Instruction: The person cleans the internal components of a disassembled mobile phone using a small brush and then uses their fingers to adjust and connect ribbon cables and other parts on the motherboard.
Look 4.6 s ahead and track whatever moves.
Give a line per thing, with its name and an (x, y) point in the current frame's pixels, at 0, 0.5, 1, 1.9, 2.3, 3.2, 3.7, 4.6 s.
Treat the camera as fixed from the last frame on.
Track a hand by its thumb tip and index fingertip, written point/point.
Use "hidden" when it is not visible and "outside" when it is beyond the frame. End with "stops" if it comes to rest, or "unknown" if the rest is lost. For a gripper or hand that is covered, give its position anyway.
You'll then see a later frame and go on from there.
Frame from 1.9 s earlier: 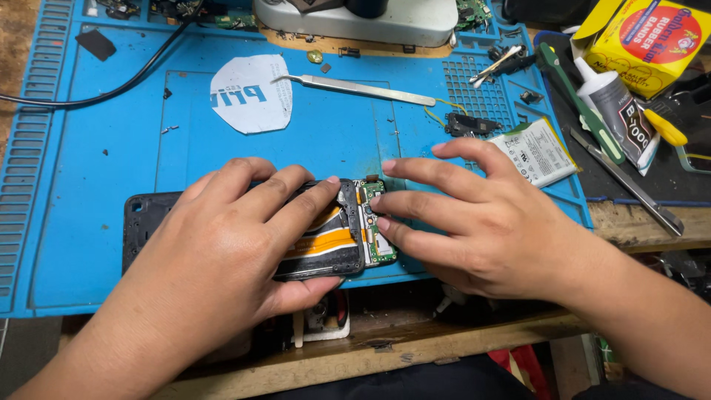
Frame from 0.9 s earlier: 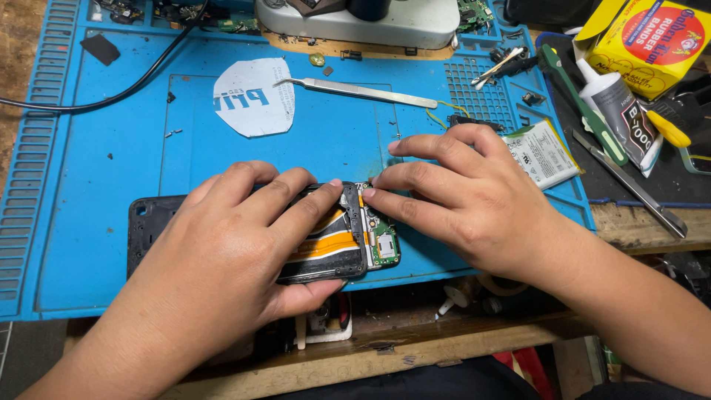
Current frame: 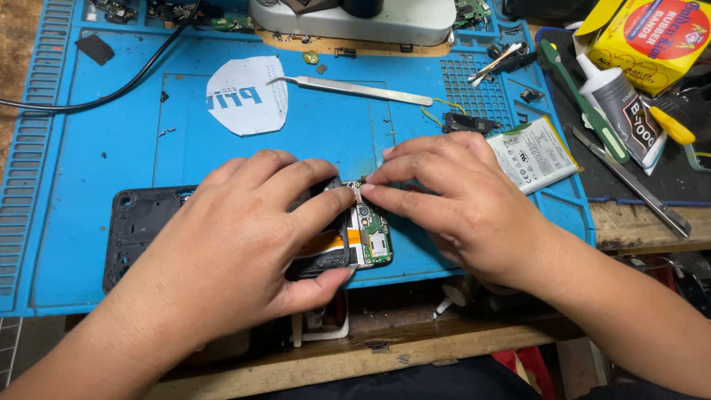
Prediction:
black plastic phone frame: (156, 222) (162, 219) (159, 217) (158, 215) (160, 215) (162, 216) (159, 220) (168, 203)
left hand: (342, 273)/(342, 193) (344, 272)/(348, 195) (343, 272)/(349, 193) (342, 270)/(345, 192) (342, 271)/(350, 196) (346, 271)/(351, 198) (345, 274)/(351, 201) (343, 276)/(362, 226)
right hand: (419, 218)/(369, 191) (414, 209)/(365, 189) (413, 214)/(363, 195) (400, 212)/(371, 195) (409, 205)/(373, 186) (414, 208)/(369, 196) (406, 205)/(371, 199) (415, 254)/(387, 231)

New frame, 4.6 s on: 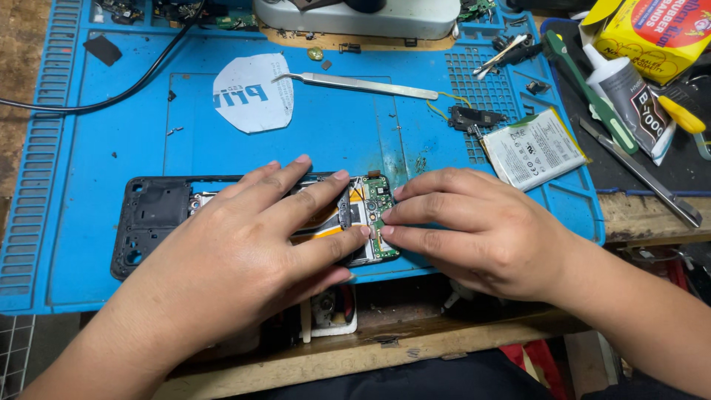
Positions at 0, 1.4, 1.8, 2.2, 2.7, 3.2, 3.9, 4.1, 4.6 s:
left hand: (344, 278)/(363, 227) (344, 276)/(367, 224) (303, 271)/(377, 240) (316, 270)/(374, 244) (316, 270)/(372, 244) (315, 268)/(372, 243) (318, 269)/(376, 243) (317, 270)/(374, 243) (308, 273)/(373, 243)
right hand: (417, 254)/(388, 232) (447, 246)/(402, 238) (422, 236)/(409, 176) (397, 229)/(386, 172) (393, 232)/(394, 173) (389, 236)/(394, 172) (390, 241)/(390, 169) (388, 246)/(393, 172) (397, 251)/(388, 175)

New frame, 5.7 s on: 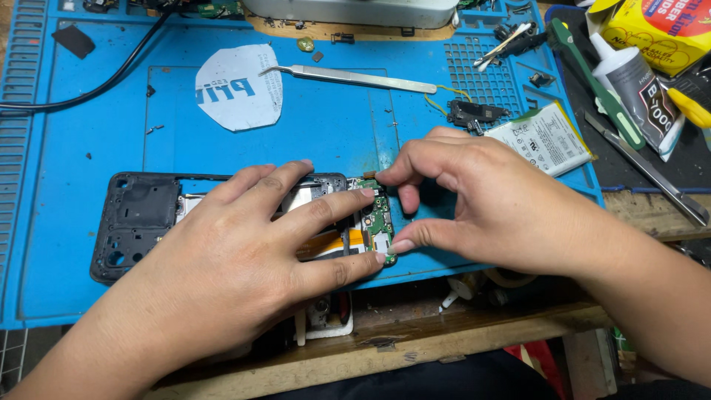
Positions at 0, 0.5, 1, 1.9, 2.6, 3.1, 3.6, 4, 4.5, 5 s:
black plastic phone frame: (154, 207) (155, 207) (155, 205) (158, 208) (163, 204) (169, 204) (165, 206) (168, 206) (166, 205) (171, 210)
left hand: (313, 276)/(378, 248) (311, 280)/(374, 249) (319, 278)/(374, 249) (317, 280)/(377, 248) (322, 281)/(368, 253) (312, 283)/(372, 250) (340, 288)/(362, 234) (324, 283)/(361, 237) (330, 282)/(367, 235) (339, 281)/(373, 236)
right hand: (399, 244)/(391, 188) (446, 255)/(413, 233) (437, 254)/(402, 225) (441, 258)/(412, 243) (432, 250)/(399, 232) (425, 242)/(379, 230) (421, 240)/(374, 227) (401, 244)/(375, 235) (432, 239)/(383, 224) (440, 246)/(405, 219)

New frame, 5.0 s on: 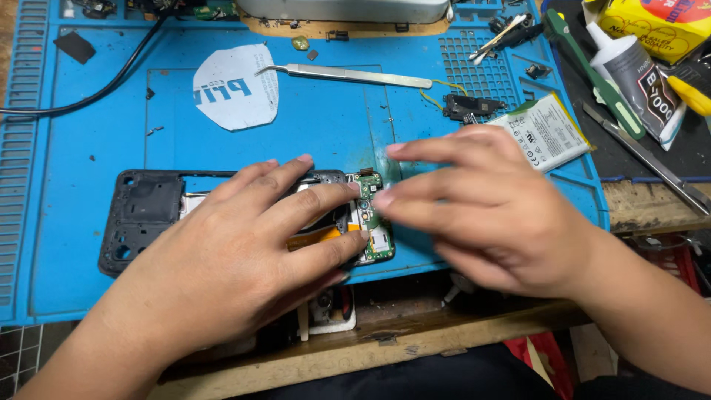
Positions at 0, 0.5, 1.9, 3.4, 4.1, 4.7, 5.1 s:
black plastic phone frame: (159, 204) (156, 207) (127, 211) (126, 206) stops
left hand: (329, 274)/(362, 229) (342, 276)/(329, 175) (341, 275)/(345, 181) (364, 278)/(356, 176) (363, 280)/(357, 172) (361, 279)/(354, 179) (360, 278)/(354, 183)
right hand: (430, 238)/(394, 210) (463, 199)/(440, 168) (438, 160)/(406, 133) (417, 190)/(384, 176) (415, 193)/(382, 173) (412, 193)/(381, 175) (418, 205)/(379, 179)

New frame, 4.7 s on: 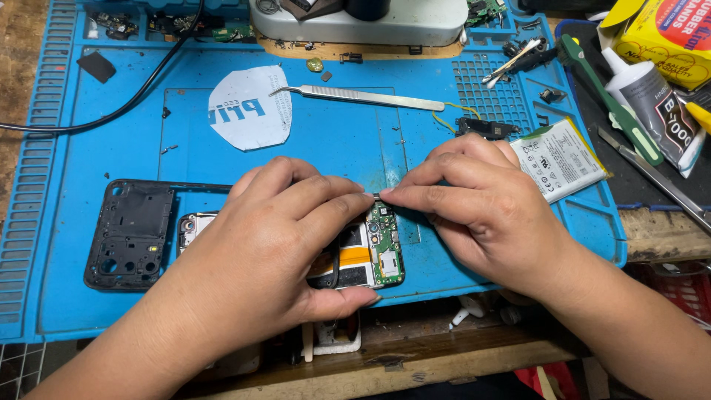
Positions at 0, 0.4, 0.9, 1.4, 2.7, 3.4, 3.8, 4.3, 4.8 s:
right hand: (420, 214)/(389, 196) (426, 226)/(388, 201) (414, 230)/(388, 202) (424, 222)/(390, 207) (401, 224)/(388, 203) (422, 209)/(390, 196) (419, 214)/(387, 199) (408, 222)/(383, 199) (423, 201)/(399, 187)

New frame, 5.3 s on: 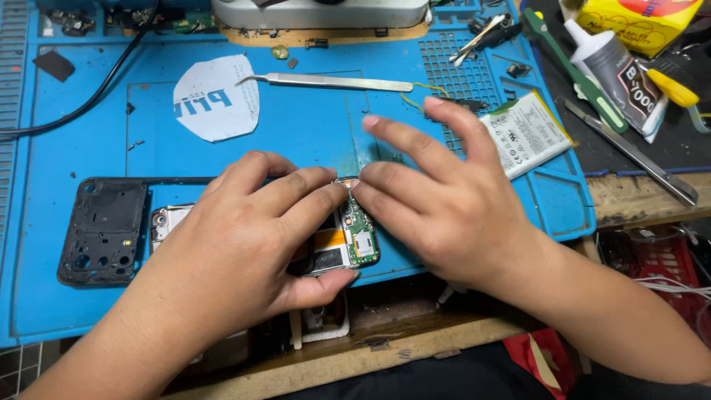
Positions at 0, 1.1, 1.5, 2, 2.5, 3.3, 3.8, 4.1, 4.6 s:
black plastic phone frame: (121, 220) (115, 224) (113, 223) (118, 217) (107, 226) (109, 222) (107, 223) (109, 222) (105, 227)
green toothbrush: (574, 73) (569, 80) (592, 30) (416, 182) (421, 184) (457, 160) (421, 182) (435, 208) (439, 229)
left hand: (347, 276)/(338, 187) (348, 281)/(336, 194) (341, 283)/(333, 199) (346, 285)/(338, 204) (340, 290)/(328, 204) (341, 289)/(327, 205) (339, 284)/(329, 203) (342, 287)/(332, 205) (343, 289)/(336, 203)
right hand: (372, 207)/(354, 181) (574, 98)/(590, 69) (591, 73)/(593, 48) (462, 204)/(407, 181) (467, 200)/(406, 182) (498, 185)/(454, 156) (460, 195)/(403, 177) (486, 220)/(429, 206) (490, 232)/(437, 222)

